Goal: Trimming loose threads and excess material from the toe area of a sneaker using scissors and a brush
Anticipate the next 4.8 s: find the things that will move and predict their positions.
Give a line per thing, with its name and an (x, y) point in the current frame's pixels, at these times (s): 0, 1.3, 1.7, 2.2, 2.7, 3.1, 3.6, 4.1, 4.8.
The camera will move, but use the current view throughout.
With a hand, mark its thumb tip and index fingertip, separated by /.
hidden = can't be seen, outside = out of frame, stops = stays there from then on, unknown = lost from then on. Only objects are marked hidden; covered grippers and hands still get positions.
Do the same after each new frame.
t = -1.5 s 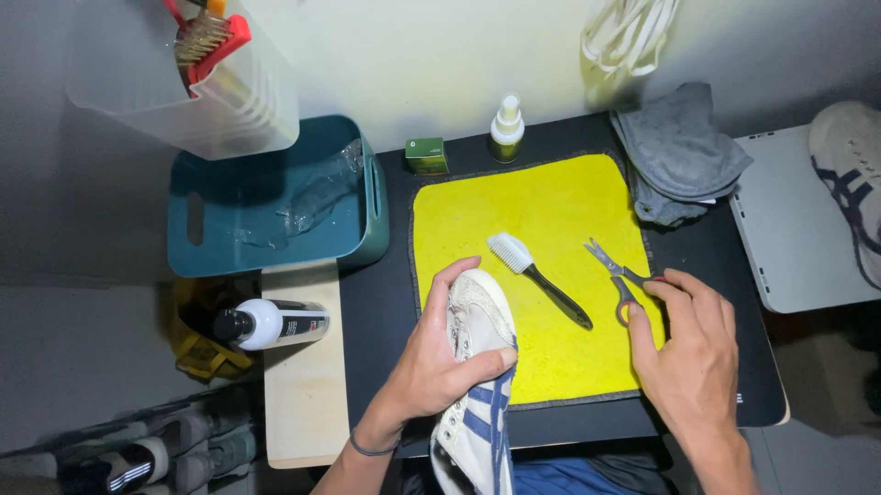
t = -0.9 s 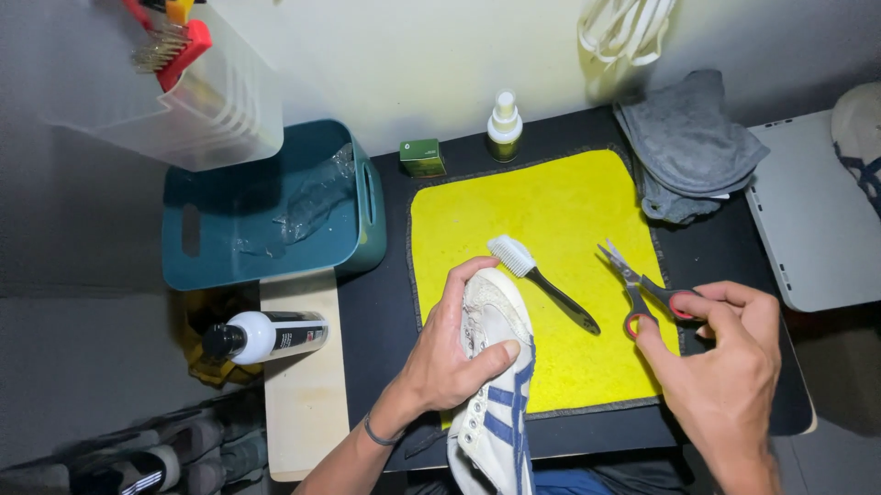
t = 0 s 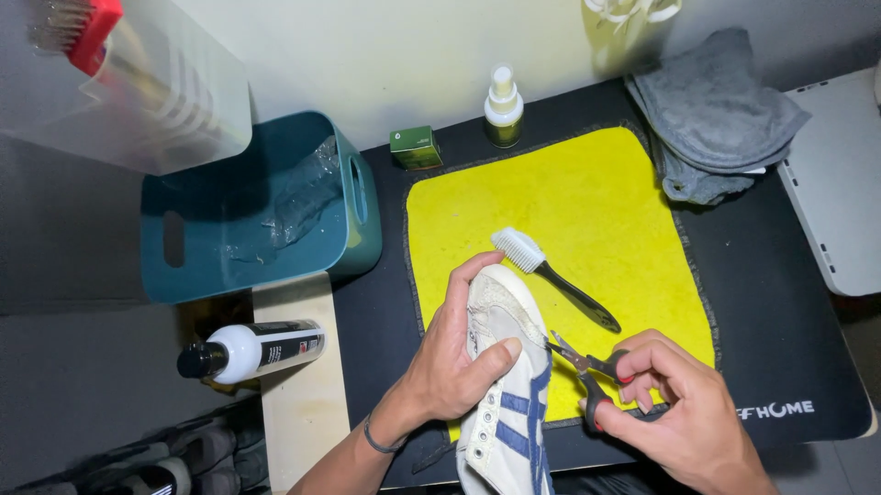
white sneaker with blue stripes: (507, 389) (508, 389) (514, 390) (520, 396) stops
left hand: (514, 343)/(501, 261) (518, 345)/(496, 266) (521, 347)/(490, 265) (523, 353)/(489, 271) (525, 353)/(490, 270) (527, 355)/(489, 274) (529, 359)/(488, 276) stops

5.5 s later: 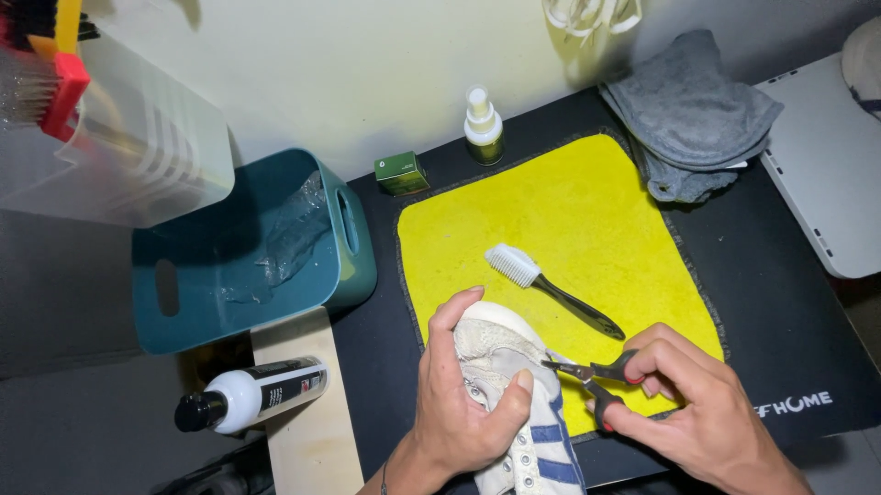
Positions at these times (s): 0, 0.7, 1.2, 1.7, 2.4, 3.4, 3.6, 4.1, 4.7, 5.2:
scissors with black and red handles: (589, 375) (587, 371) (582, 367) (583, 368) (582, 370) (581, 366) stops
right hand: (603, 412)/(627, 389) (598, 415)/(620, 386) (591, 408)/(614, 385) (595, 407)/(618, 385) (593, 411)/(618, 388) (591, 402)/(620, 379) stops

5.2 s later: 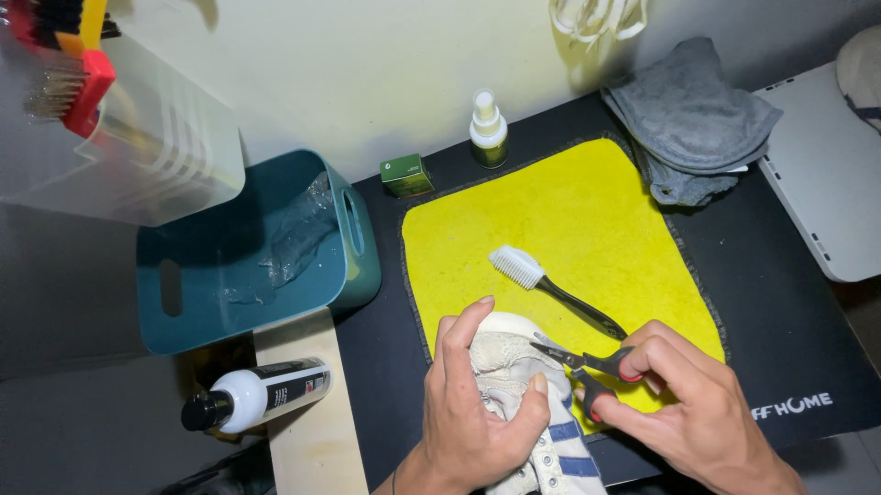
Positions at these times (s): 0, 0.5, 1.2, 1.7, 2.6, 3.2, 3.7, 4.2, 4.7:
scissors with black and red handles: (580, 364) (583, 364) (586, 362) (586, 361) (590, 356) (587, 352) (588, 342) (589, 343) (584, 302)
right hand: (593, 403)/(630, 387) (601, 402)/(633, 384) (605, 396)/(643, 382) (608, 394)/(638, 375) (622, 386)/(653, 375) (624, 392)/(652, 368) (620, 383)/(650, 345) (622, 371)/(656, 351) (607, 331)/(638, 321)

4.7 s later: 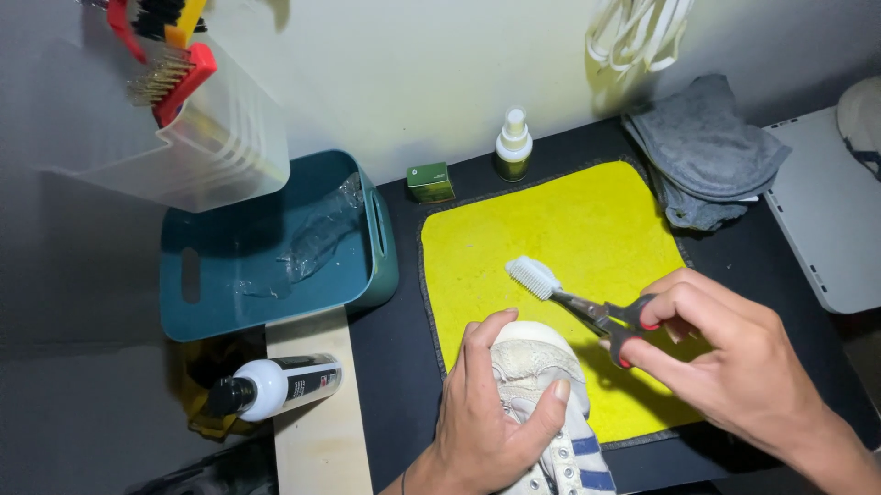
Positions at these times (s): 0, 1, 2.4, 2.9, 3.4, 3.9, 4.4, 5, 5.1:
white sneaker with blue stripes: (555, 433) (517, 431) (521, 434) (523, 430) (524, 428) (527, 429) (533, 426) stops
scissors with black and red handles: (602, 315) (636, 299) (634, 301) (632, 301) (633, 304) (632, 307) (631, 308) (664, 349) (666, 354)
left hand: (566, 391)/(513, 314) (517, 356)/(505, 330) (558, 400)/(511, 322) (541, 377)/(509, 324) (526, 356)/(508, 323) (507, 359)/(513, 326) (509, 344)/(506, 321) (511, 345)/(514, 321) (516, 349)/(514, 324)
right hand: (623, 344)/(653, 336) (631, 350)/(668, 330) (621, 340)/(658, 330) (620, 341)/(656, 331) (620, 343)/(655, 332) (617, 352)/(655, 335) (618, 348)/(654, 335) (618, 391)/(587, 351) (622, 394)/(589, 359)

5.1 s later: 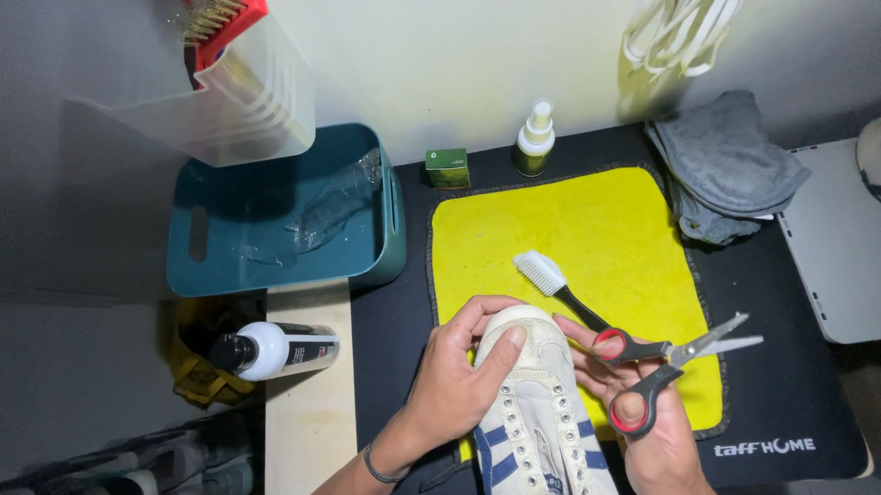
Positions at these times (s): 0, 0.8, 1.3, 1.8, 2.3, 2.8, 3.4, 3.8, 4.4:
white sneaker with blue stripes: (537, 417) (537, 421) (542, 419) (549, 414) (553, 410) stops
scissors with black and red handles: (674, 356) (689, 384) (682, 335) (611, 338) (606, 334) (608, 327) (609, 325) stops
left hand: (526, 336)/(524, 312) (546, 338)/(541, 321) (551, 366)/(558, 319) (515, 314)/(569, 311) (525, 324)/(576, 313) stops
right hand: (627, 390)/(594, 355) (636, 399)/(601, 364) (623, 361)/(619, 339) (632, 368)/(660, 337) (627, 356)/(654, 324) (633, 341)/(659, 322) (635, 347)/(657, 319) stops

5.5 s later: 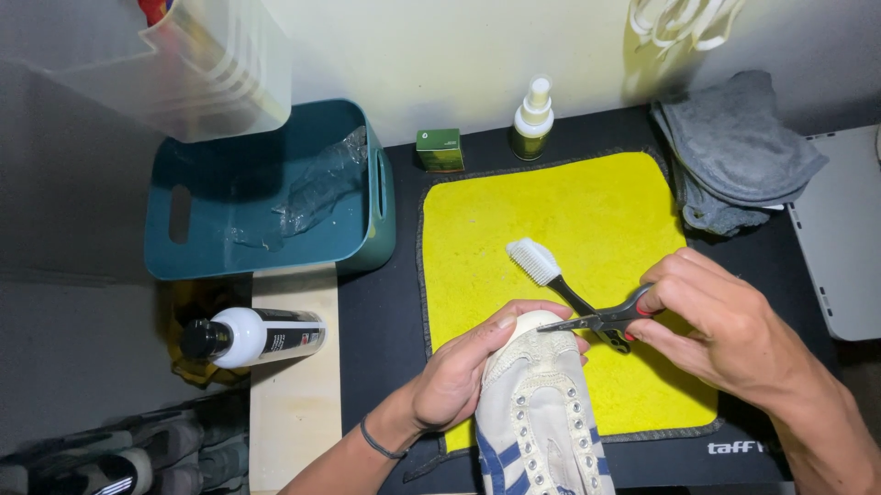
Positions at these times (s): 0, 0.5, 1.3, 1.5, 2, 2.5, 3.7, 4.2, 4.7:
left hand: (513, 317)/(565, 310) (514, 317)/(568, 312) (516, 325)/(567, 312) (517, 326)/(568, 313) (515, 329)/(560, 312) (516, 328)/(560, 311) (523, 335)/(563, 316) (524, 338)/(568, 330) (523, 338)/(566, 330)
right hand: (625, 326)/(649, 317) (619, 340)/(640, 313) (617, 340)/(634, 313) (621, 332)/(644, 315) (618, 341)/(637, 314) (606, 329)/(629, 314) (610, 324)/(631, 303) (602, 331)/(624, 306) (602, 326)/(624, 308)

